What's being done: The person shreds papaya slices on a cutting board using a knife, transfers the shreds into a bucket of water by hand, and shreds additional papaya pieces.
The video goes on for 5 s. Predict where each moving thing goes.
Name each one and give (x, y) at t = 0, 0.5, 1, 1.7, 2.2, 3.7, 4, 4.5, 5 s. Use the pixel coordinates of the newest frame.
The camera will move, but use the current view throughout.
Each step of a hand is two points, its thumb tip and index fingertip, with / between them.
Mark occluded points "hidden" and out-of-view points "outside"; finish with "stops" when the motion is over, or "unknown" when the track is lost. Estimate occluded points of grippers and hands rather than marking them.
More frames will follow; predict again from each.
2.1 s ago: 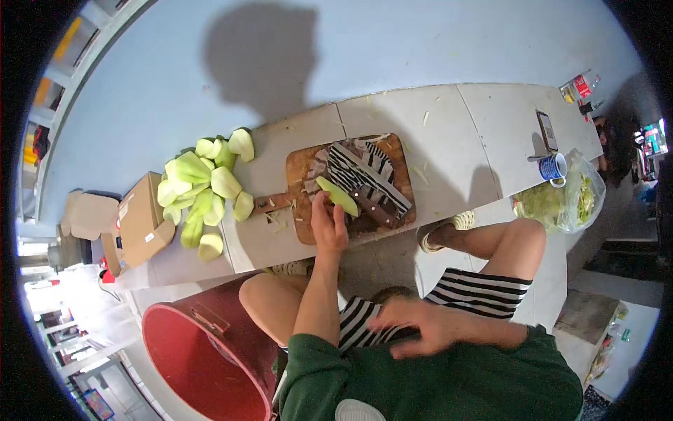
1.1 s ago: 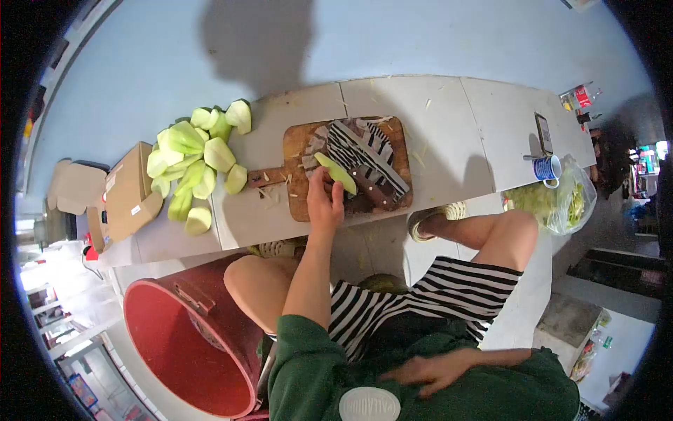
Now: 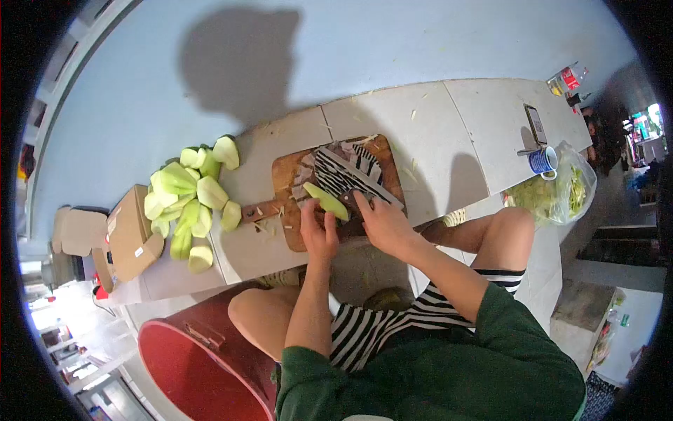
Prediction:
cleaver with wooden handle: (354, 184) (345, 194) (340, 197) (341, 200) (332, 193) (340, 202) (333, 197) (336, 194) (327, 196)
right hand: (367, 224)/(360, 192) (366, 227)/(371, 206) (367, 238)/(377, 222) (369, 242)/(377, 225) (358, 226)/(362, 212) (372, 238)/(379, 225) (357, 226)/(363, 214) (364, 229)/(369, 214) (361, 228)/(346, 197)

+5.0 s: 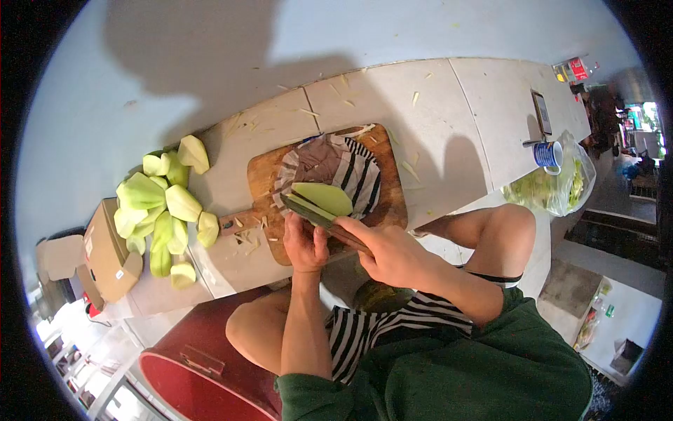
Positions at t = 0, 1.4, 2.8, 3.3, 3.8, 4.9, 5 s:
cleaver with wooden handle: (319, 219) (341, 204) (334, 233) (324, 219) (333, 230) (329, 224) (330, 222)
right hand: (361, 251)/(341, 215) (373, 221)/(361, 213) (371, 266)/(379, 250) (357, 246)/(363, 232) (371, 263)/(381, 247) (357, 248)/(356, 231) (358, 246)/(357, 226)

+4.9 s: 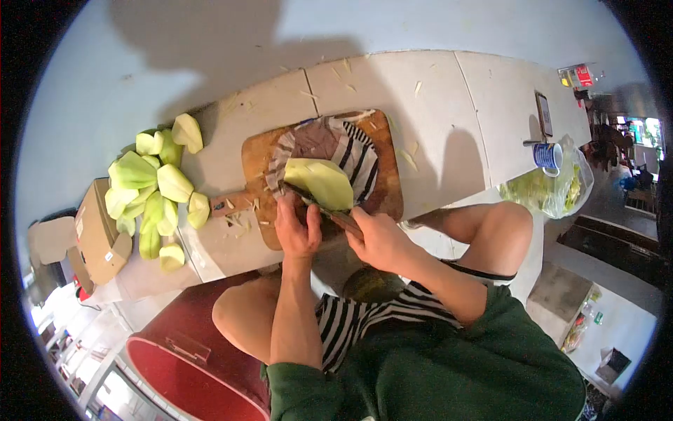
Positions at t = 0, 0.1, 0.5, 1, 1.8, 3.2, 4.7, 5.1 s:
cleaver with wooden handle: (323, 209) (324, 207) (347, 190) (406, 128) (418, 134) (416, 140) (373, 167) (432, 208)
peeled green papaya piece: (319, 183) (319, 183) (318, 186) (324, 186) (317, 184) (322, 174) (329, 196) (329, 196)
left hand: (313, 205)/(297, 193) (315, 205)/(299, 192) (315, 202)/(302, 194) (318, 197)/(304, 191) (344, 188)/(317, 163) (347, 198)/(351, 178) (340, 177)/(334, 187) (306, 194)/(299, 181)
right hand: (350, 236)/(350, 217) (351, 233)/(351, 212) (379, 228)/(394, 214) (428, 175)/(439, 168) (438, 173)/(447, 166) (437, 177)/(445, 171) (379, 197)/(390, 194) (421, 221)/(435, 235)

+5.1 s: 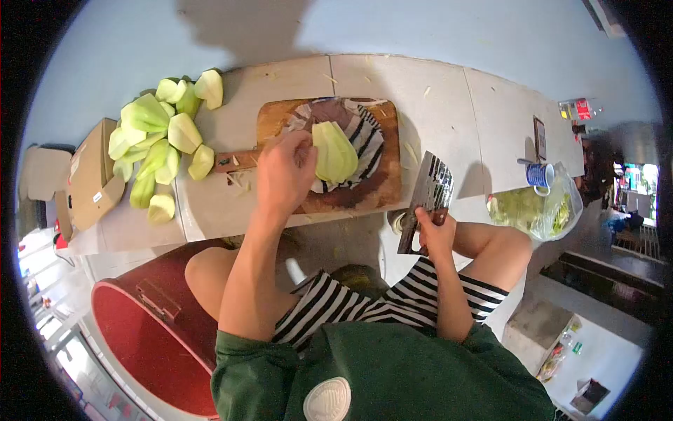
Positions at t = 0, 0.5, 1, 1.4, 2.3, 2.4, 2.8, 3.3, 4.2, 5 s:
cleaver with wooden handle: (428, 198) (431, 179) (426, 179) (425, 207) (408, 189) (415, 183) (414, 177) (405, 215) (434, 172) (434, 234)
left hand: (317, 153)/(313, 140) (316, 180)/(305, 158) stops
right hand: (416, 208)/(428, 225) (419, 180)/(430, 200) (413, 184)/(428, 200) (414, 212)/(425, 226) (398, 214)/(406, 212) (404, 210)/(412, 208) (404, 206)/(413, 195) (391, 238)/(401, 230) (432, 173)/(437, 191) (430, 238)/(436, 250)

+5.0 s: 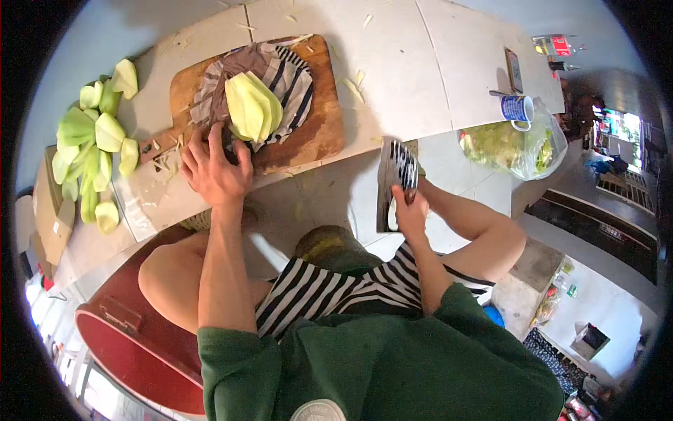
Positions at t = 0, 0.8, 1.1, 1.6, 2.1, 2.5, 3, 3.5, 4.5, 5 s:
cleaver with wooden handle: (397, 181) (392, 190) (395, 110) (394, 191) (359, 123) (343, 108) (357, 179) (366, 147) (356, 148) (374, 123)
peeled green papaya piece: (253, 107) (253, 107) (253, 107) (253, 107) (253, 107) (253, 107) (253, 107) (250, 93) (237, 60) (237, 60)
wooden cutting board: (258, 108) (258, 108) (258, 108) (258, 108) (258, 108) (258, 108) (258, 108) (253, 100) (242, 71) (242, 71)
striped cloth: (252, 96) (252, 96) (252, 96) (252, 96) (252, 96) (252, 96) (252, 96) (247, 84) (234, 59) (234, 59)
left hand: (237, 142)/(220, 122) (237, 142)/(221, 122) (236, 142)/(219, 122) (238, 142)/(221, 121) (236, 143)/(219, 123) (236, 143)/(220, 123) (237, 144)/(219, 123) (296, 153)/(282, 109) (240, 154)/(217, 131) (240, 156)/(219, 134)
right hand: (393, 186)/(403, 199) (389, 194)/(398, 206) (390, 116)/(398, 137) (393, 196)/(404, 205) (354, 159)/(366, 153) (339, 150)/(353, 143) (352, 213)/(358, 203) (371, 175)/(374, 175) (356, 162)/(364, 176) (376, 132)/(374, 157)

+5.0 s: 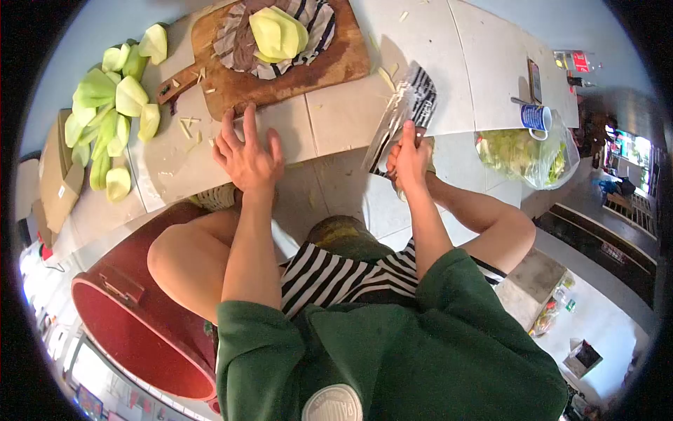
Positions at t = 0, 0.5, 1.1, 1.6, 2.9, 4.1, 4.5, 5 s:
cleaver with wooden handle: (405, 114) (406, 123) (406, 146) (345, 124) (373, 194) (419, 145) (402, 93) (418, 181)
right hand: (406, 123)/(402, 147) (409, 126)/(403, 150) (400, 165)/(402, 178) (346, 168)/(356, 154) (372, 225)/(379, 215) (422, 168)/(427, 174) (403, 102)/(402, 123) (415, 194)/(416, 202)

